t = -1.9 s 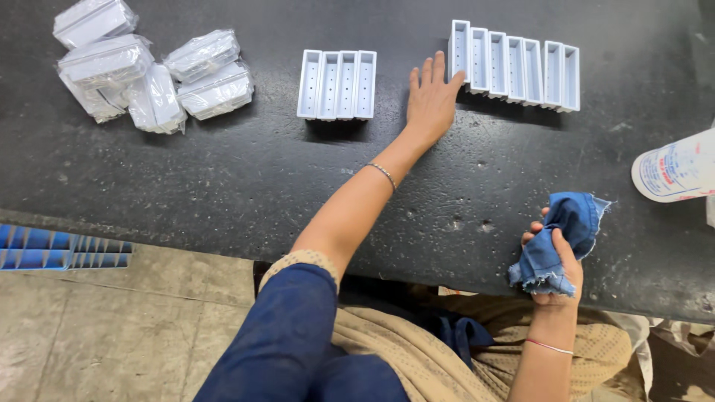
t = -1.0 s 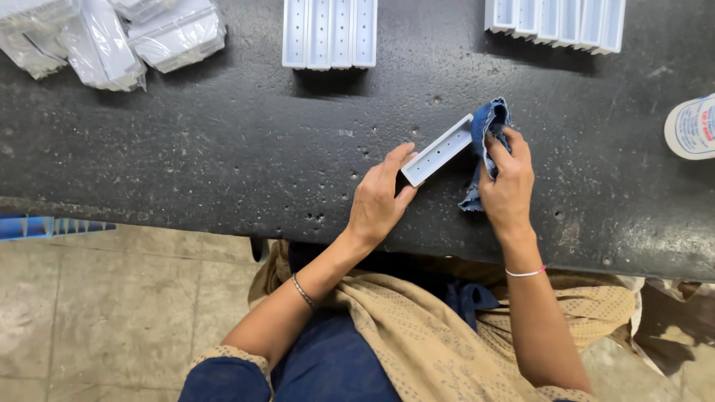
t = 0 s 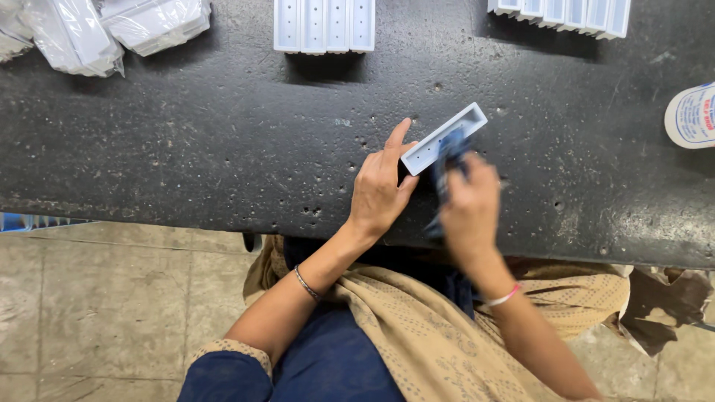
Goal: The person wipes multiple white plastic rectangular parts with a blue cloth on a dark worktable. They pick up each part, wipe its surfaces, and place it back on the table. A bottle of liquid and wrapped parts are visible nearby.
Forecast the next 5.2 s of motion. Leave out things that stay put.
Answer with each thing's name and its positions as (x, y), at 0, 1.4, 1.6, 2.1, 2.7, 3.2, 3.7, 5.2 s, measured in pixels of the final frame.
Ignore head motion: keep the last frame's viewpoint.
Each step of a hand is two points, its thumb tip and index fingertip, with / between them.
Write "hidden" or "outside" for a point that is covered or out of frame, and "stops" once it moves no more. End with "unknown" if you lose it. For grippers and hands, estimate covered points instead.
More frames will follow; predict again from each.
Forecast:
blue denim cloth: (449, 165) (498, 133) (506, 166) (487, 175) (460, 170) (460, 180) (477, 133) (497, 138)
left hand: (413, 176)/(404, 121) (414, 169)/(422, 134) (411, 161)/(421, 132) (420, 90)/(402, 69) (454, 106)/(452, 82) (455, 103)/(455, 82) (456, 100)/(456, 81) (468, 149)/(473, 119)
right hand: (454, 186)/(448, 164) (497, 150)/(495, 127) (509, 178)/(507, 159) (486, 192)/(485, 169) (469, 187)/(459, 165) (466, 197)/(462, 176) (474, 155)/(477, 131) (497, 160)/(493, 141)

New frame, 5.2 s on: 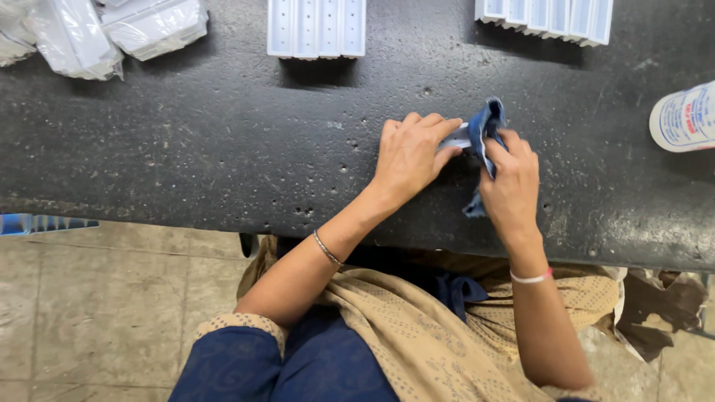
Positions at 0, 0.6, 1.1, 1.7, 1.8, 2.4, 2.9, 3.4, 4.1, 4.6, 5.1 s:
blue denim cloth: (485, 141) (517, 168) (526, 170) (525, 176) (525, 177) (481, 146) (486, 149) (438, 188) (485, 140) (494, 159) (487, 162)
white rectangular plastic tray: (440, 137) (435, 143) (383, 30) (377, 16) stops
white rectangular plastic tray: (493, 7) (493, 7) (493, 7) (493, 7) outside (442, 152) (426, 136) (421, 139) (421, 142) (414, 144) (418, 131)
left hand: (456, 150)/(460, 122) (457, 147)/(462, 102) (410, 21)/outside (483, 24)/(493, 4) (483, 30)/(488, 3) (414, 180)/(411, 143) (418, 180)/(412, 132) (419, 180)/(412, 129) (421, 179)/(417, 129) (460, 175)/(455, 112) (461, 169)/(458, 110)
right hand: (486, 162)/(481, 143) (509, 176)/(514, 157) (513, 176)/(517, 164) (513, 179)/(516, 171) (512, 180)/(515, 170) (477, 161)/(482, 140) (477, 168)/(483, 144) (451, 204)/(446, 183) (485, 159)/(485, 134) (489, 176)/(492, 158) (486, 176)/(484, 154)

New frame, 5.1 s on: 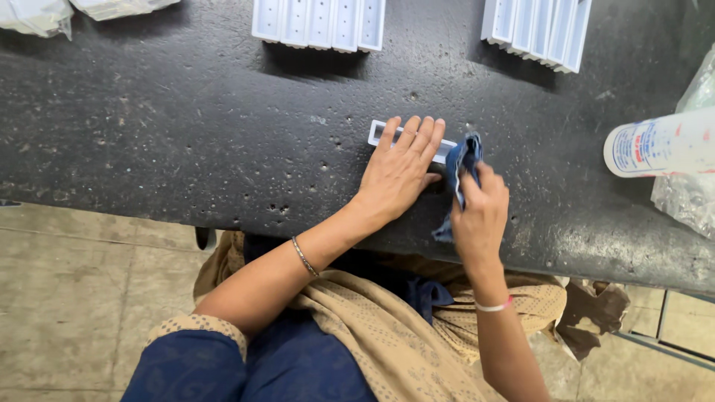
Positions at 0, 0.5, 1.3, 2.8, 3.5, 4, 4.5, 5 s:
blue denim cloth: (461, 173) (448, 188) (435, 180) (424, 230) (461, 168) (459, 160) (458, 164) (533, 208)
left hand: (436, 178)/(439, 119) (379, 154)/(426, 116) (422, 127)/(423, 99) (433, 133)/(416, 93) (436, 162)/(442, 133) (438, 162)/(442, 136) (435, 161)/(440, 135) (417, 173)/(445, 142)
right hand: (460, 187)/(460, 165) (450, 195)/(449, 179) (440, 197)/(437, 177) (429, 242)/(428, 221) (461, 182)/(460, 163) (459, 177)/(458, 158) (457, 179)/(457, 159) (520, 203)/(524, 188)

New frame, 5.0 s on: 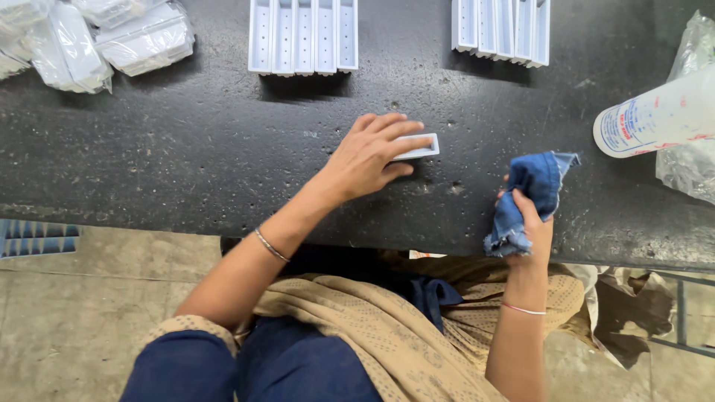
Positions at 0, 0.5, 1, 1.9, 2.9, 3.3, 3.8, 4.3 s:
blue denim cloth: (531, 195) (531, 198) (531, 198) (452, 137) (413, 189) (454, 137) (419, 144) (418, 150)
white rectangular plastic tray: (398, 148) (398, 63) (367, 31) stops
white rectangular plastic tray: (467, 18) (467, 18) (467, 18) (409, 135) stops
left hand: (408, 172)/(429, 139) (408, 86)/(410, 52) (420, 41)/(435, 1) (394, 174)/(386, 140) (395, 177)/(390, 129) (398, 177)/(391, 129) (396, 177)/(386, 122) (395, 178)/(390, 121)
right hand: (516, 192)/(519, 178) (521, 193)/(526, 176) (521, 193)/(523, 177) (454, 149)/(454, 129) (423, 201)/(419, 179) (458, 150)/(458, 133) (435, 168)/(425, 154) (435, 170)/(426, 160)

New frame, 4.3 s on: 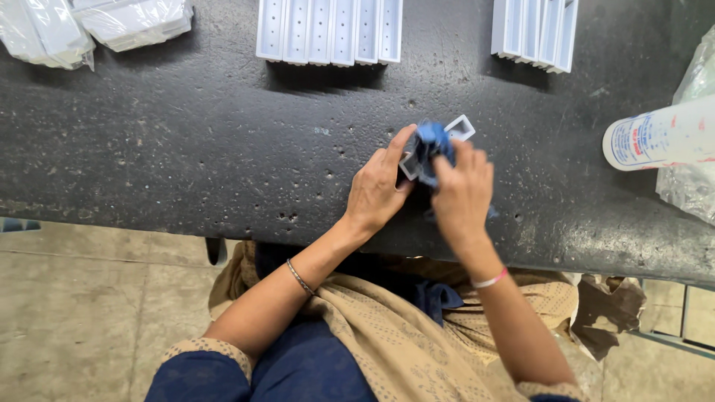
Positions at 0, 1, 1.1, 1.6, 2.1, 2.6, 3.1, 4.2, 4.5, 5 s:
blue denim cloth: (431, 154) (513, 213) (511, 216) (489, 207) (452, 177) (453, 179) (455, 174) (497, 199) (499, 201) (491, 177)
white rectangular plastic tray: (391, 25) (391, 25) (391, 25) (391, 25) (391, 25) (391, 25) (391, 25) (415, 18) (417, 23) (417, 23)
white rectangular plastic tray: (437, 147) (443, 130) (445, 132) (452, 142) (459, 147) (459, 146) (459, 148) (427, 24) (417, 23) (417, 23)
left hand: (406, 182)/(408, 124) (395, 109)/(428, 68) (404, 102)/(425, 64) (442, 135)/(452, 98) (451, 134)/(455, 112) (452, 133)/(457, 110) (450, 133)/(455, 110) (428, 34)/outside (494, 62)/(507, 35) (420, 176)/(415, 163)
right hand: (447, 176)/(439, 165) (511, 218)/(515, 211) (508, 221)/(511, 213) (484, 214)/(486, 202) (460, 190)/(458, 170) (456, 194)/(456, 176) (462, 190)/(460, 175) (487, 199)/(491, 191) (488, 200)/(493, 188) (485, 183)/(488, 171)

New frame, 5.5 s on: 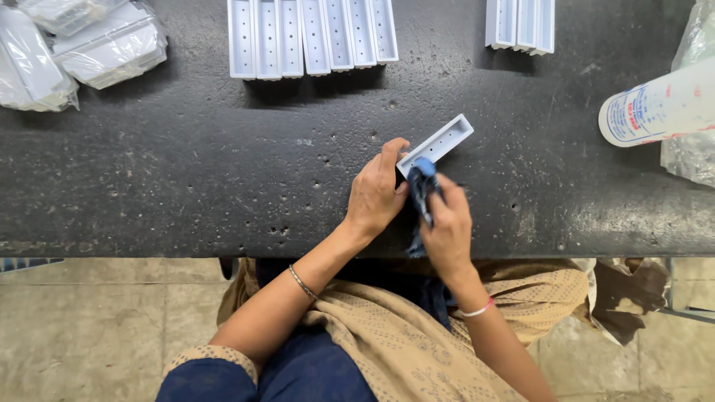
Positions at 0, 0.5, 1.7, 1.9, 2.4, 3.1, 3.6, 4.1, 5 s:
blue denim cloth: (421, 192) (427, 176) (432, 179) (469, 149) (485, 157) (449, 163) (458, 151) (430, 183) (441, 121)
left hand: (409, 176)/(402, 142) (408, 177)/(403, 140) (410, 175)/(406, 136) (409, 174)/(408, 137) (428, 127)/(434, 99) (436, 132)/(437, 110) (437, 136)/(440, 114) (420, 117)/(419, 87) (419, 118)/(420, 89)
right hand: (429, 205)/(427, 181) (444, 194)/(439, 163) (447, 198)/(442, 172) (476, 165)/(475, 143) (482, 165)/(484, 155) (455, 180)/(454, 154) (466, 160)/(464, 144) (441, 196)/(433, 174) (450, 137)/(449, 118)

